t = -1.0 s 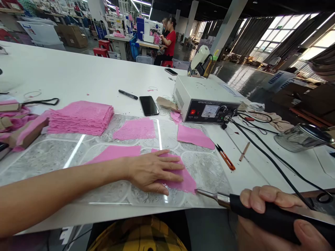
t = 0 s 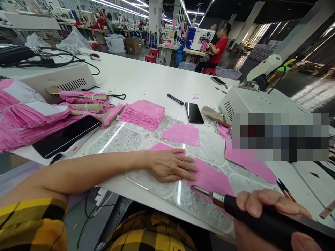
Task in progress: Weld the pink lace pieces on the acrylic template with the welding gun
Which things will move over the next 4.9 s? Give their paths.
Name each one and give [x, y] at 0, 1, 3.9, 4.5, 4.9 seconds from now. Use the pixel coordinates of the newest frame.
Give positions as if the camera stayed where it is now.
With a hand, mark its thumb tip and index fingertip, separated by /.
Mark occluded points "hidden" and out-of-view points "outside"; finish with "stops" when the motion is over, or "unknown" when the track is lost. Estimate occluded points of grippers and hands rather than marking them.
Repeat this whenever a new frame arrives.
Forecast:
black-handled welding gun: [280, 227] hidden hidden [178, 177] [171, 174]
left hand: [182, 180]/[196, 181] [165, 178]/[179, 173] [144, 148]/[157, 153] [137, 147]/[153, 153] [138, 147]/[153, 154]

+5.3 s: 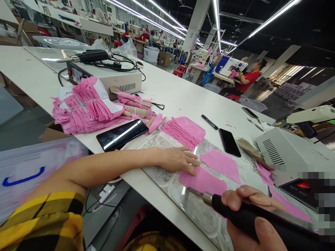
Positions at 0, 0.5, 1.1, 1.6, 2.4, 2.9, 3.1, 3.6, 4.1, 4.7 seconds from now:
black-handled welding gun: [267, 224] [268, 226] [272, 229] [269, 229] [264, 226] [280, 234] [273, 231] [265, 226] [255, 218] [259, 215]
right hand: [259, 214]/[255, 203] [265, 221]/[258, 206] [271, 228]/[261, 207] [276, 228]/[263, 210] [270, 228]/[259, 210] [270, 225]/[260, 206] [270, 225]/[260, 207] [265, 222]/[257, 205] [245, 206]/[241, 192] [245, 203]/[245, 192]

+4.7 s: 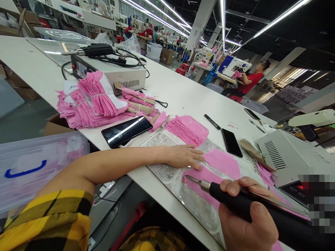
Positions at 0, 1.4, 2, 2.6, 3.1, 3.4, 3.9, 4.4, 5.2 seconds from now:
black-handled welding gun: [264, 212] [294, 191] [292, 188] outside outside outside outside outside outside
left hand: [191, 164]/[199, 170] [186, 193]/[195, 187] [183, 192]/[194, 186] [182, 189]/[195, 185] [180, 189]/[192, 183] stops
right hand: [250, 200]/[250, 190] [264, 169]/[267, 168] [259, 167]/[262, 170] [327, 202]/[329, 203] [311, 192]/[313, 195] [321, 198]/[323, 199] [328, 212]/[324, 209] outside/[334, 215] [332, 206]/[333, 203]

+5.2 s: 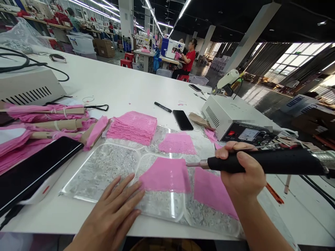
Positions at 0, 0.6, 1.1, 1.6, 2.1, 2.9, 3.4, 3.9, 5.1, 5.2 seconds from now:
black-handled welding gun: [264, 162] [231, 149] [222, 147] [218, 148] [202, 147] [197, 153] [260, 160] [281, 166] [275, 161] [275, 161]
left hand: [134, 208]/[145, 193] [132, 207]/[145, 193] [132, 207]/[145, 194] [132, 209]/[144, 194] [133, 209]/[143, 196] [133, 211]/[143, 196] [130, 206]/[141, 192] [199, 218]/[207, 205] stops
right hand: [236, 154]/[236, 152] [209, 144]/[212, 144] [203, 143]/[206, 142] [196, 143]/[200, 143] [182, 144]/[184, 144] [179, 149]/[181, 149] [237, 152]/[233, 148] [255, 156]/[255, 154] [250, 155]/[251, 153] [250, 154]/[250, 154]

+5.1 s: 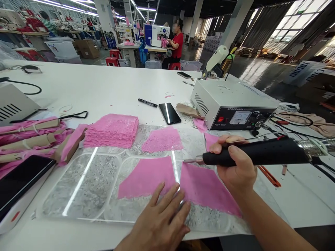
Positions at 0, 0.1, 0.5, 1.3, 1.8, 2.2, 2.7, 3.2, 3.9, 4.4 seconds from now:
black-handled welding gun: [255, 153] [256, 153] [260, 155] [259, 158] [260, 166] [291, 159] [275, 157] [301, 163] [321, 171] outside
right hand: [229, 147]/[231, 145] [229, 147]/[230, 146] [232, 151]/[232, 148] [234, 156]/[233, 154] [231, 163]/[230, 162] [259, 152]/[259, 151] [245, 151]/[246, 151] [269, 156]/[268, 155] [285, 159]/[286, 159] [298, 164]/[296, 164]

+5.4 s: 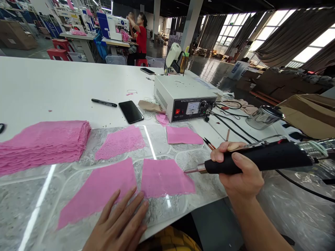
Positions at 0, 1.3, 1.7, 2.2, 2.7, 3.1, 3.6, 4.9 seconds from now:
black-handled welding gun: [259, 158] [280, 169] [278, 178] [270, 198] [259, 227] [259, 227] [259, 227] hidden
pink lace piece: [165, 178] [165, 178] [165, 178] [157, 172] [119, 187] [116, 189] [110, 189] hidden
pink lace piece: [101, 190] [101, 190] [101, 190] [101, 190] [101, 190] [114, 194] [107, 195] hidden
left hand: [142, 223]/[150, 205] [138, 221]/[150, 205] [174, 227]/[181, 214] [184, 177]/[184, 173] [76, 199]/[80, 195] [68, 215]/[73, 210] [56, 231]/[62, 223] [9, 155]/[27, 153]
right hand: [234, 154]/[231, 152] [252, 166]/[249, 164] [264, 167]/[264, 165] unknown

